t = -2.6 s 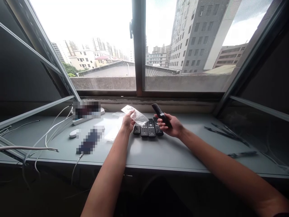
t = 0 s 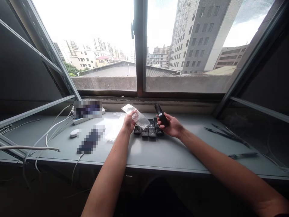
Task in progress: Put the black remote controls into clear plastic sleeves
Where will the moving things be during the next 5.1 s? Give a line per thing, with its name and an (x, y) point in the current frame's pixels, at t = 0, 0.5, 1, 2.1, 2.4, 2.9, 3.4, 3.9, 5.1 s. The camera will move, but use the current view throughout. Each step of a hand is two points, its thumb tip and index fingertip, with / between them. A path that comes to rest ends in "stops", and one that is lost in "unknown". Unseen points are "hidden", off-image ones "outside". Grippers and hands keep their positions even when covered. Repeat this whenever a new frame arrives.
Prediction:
black remote control: (162, 115) (159, 114) (161, 118) (154, 117) (154, 118) (152, 120) (154, 122) (152, 118) (147, 114)
clear plastic sleeve: (136, 116) (137, 113) (131, 112) (128, 112) (128, 112) (129, 112) (131, 112) (142, 110) (140, 107)
left hand: (137, 110)/(137, 109) (135, 111)/(135, 109) (128, 108)/(128, 109) (124, 110)/(124, 110) (124, 109)/(124, 109) (127, 109)/(127, 109) (129, 106)/(130, 107) (145, 112)/(144, 111) (145, 113)/(145, 111)
right hand: (163, 114)/(159, 114) (158, 118)/(160, 115) (158, 120)/(158, 115) (157, 118)/(153, 115) (157, 118)/(153, 117) (155, 119)/(152, 120) (155, 120)/(152, 121) (155, 120)/(154, 117) (153, 121)/(153, 117)

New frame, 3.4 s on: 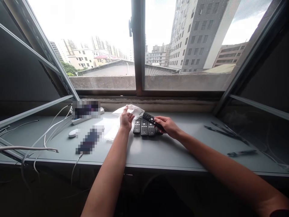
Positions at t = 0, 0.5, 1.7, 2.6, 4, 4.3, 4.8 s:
black remote control: (153, 121) (151, 117) (146, 113) (146, 112) (143, 115) (145, 114) (144, 117)
clear plastic sleeve: (130, 111) (141, 109) (139, 106) (143, 110) (142, 114) (146, 115) (146, 118)
left hand: (128, 105)/(129, 106) (144, 111)/(143, 111) (144, 112)/(144, 110) (146, 112)/(147, 113) (138, 108)/(141, 108) (144, 110)/(147, 112) (140, 111)/(140, 112)
right hand: (154, 119)/(151, 120) (154, 119)/(153, 116) (152, 120)/(153, 117) (153, 123)/(153, 117) (151, 126)/(151, 121) (153, 123)/(152, 120) (152, 123)/(153, 122)

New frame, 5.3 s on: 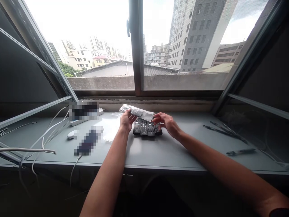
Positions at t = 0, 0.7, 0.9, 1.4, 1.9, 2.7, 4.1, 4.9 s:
black remote control: (137, 112) (145, 115) (146, 116) (148, 117) (148, 118) (162, 115) hidden hidden
clear plastic sleeve: (137, 112) (145, 115) (146, 116) (148, 117) (148, 117) (161, 115) hidden hidden
clear plastic sleeve: (116, 115) (116, 115) (116, 115) (116, 115) (116, 115) (116, 115) (126, 117) (126, 116)
left hand: (131, 109)/(131, 110) (143, 110)/(144, 111) (144, 111)/(145, 113) (148, 115)/(153, 116) (148, 114)/(151, 115) (140, 109)/(143, 111) (134, 116)/(134, 120) (136, 117)/(135, 123)
right hand: (159, 113)/(155, 117) (151, 130)/(150, 135) (150, 134)/(149, 135) (151, 128)/(149, 130) (154, 120)/(152, 121) (162, 116)/(161, 112) (155, 123)/(154, 121) (154, 124)/(153, 123)

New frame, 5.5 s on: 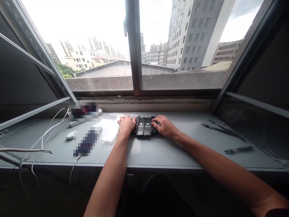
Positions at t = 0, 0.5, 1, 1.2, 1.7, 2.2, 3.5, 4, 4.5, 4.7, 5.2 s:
clear plastic sleeve: (125, 116) (144, 116) (150, 120) (151, 120) (150, 116) (148, 115) (150, 113) (146, 111) (144, 109) (145, 110) (141, 112)
left hand: (135, 117)/(134, 121) (145, 118)/(147, 118) (151, 119)/(151, 115) (152, 118)/(152, 111) (145, 112)/(143, 108) (142, 110)/(139, 107) (148, 115)/(149, 109) (145, 112)/(146, 105) (140, 110)/(142, 105) (139, 109)/(141, 104) (125, 106)/(127, 104)
right hand: (153, 123)/(152, 122) (152, 123)/(150, 113) (156, 118)/(154, 119) (157, 117)/(153, 117) (156, 118)/(151, 115) (154, 122)/(148, 118) (150, 126)/(147, 113) (150, 126)/(147, 113) (150, 127)/(147, 113) (150, 128)/(147, 112) (150, 128)/(146, 118)

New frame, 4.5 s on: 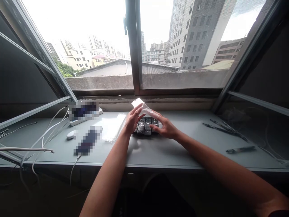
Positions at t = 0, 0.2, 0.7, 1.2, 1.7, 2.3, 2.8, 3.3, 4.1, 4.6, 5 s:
clear plastic sleeve: (144, 108) (146, 109) (141, 111) (138, 109) (132, 113) (127, 114) (127, 116) stops
black remote control: (155, 125) (155, 125) (155, 125) (155, 125) (155, 125) (155, 125) (155, 123) (157, 113) (158, 114) (160, 115) (157, 116)
left hand: (141, 109)/(143, 104) (140, 108)/(141, 103) (126, 105)/(128, 103) (128, 104)/(129, 103) (133, 106)/(133, 107) (119, 107)/(122, 109) (118, 109)/(123, 110) stops
right hand: (150, 126)/(147, 112) (150, 127)/(148, 111) (150, 128)/(146, 117) (151, 126)/(148, 113) (152, 126)/(146, 114) (151, 139)/(145, 123) (153, 132)/(148, 126) (163, 109)/(158, 111) (160, 112)/(154, 112) (162, 111)/(156, 112) (157, 116)/(156, 114)

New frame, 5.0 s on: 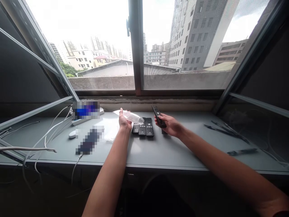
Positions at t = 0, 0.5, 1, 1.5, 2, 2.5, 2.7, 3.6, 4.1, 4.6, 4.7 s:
clear plastic sleeve: (130, 116) (129, 116) (126, 116) (125, 116) (134, 109) (128, 109) (131, 108) (141, 110) (147, 113) stops
black remote control: (158, 117) (161, 116) (157, 120) (155, 127) (154, 123) (146, 114) (146, 113) (144, 112) stops
left hand: (121, 108)/(126, 111) (122, 107)/(125, 111) (119, 108)/(123, 111) (117, 108)/(121, 110) (142, 109)/(143, 108) (136, 107)/(134, 105) (141, 109)/(139, 107) (143, 110)/(142, 110) (149, 116)/(149, 115) stops
right hand: (159, 116)/(157, 115) (157, 119)/(158, 115) (156, 117)/(155, 119) (154, 124)/(155, 129) (153, 122)/(148, 121) (154, 119)/(153, 120) (154, 119)/(155, 119) (155, 121)/(153, 118) (154, 121)/(155, 121) (153, 120)/(156, 125) (154, 121)/(156, 125)

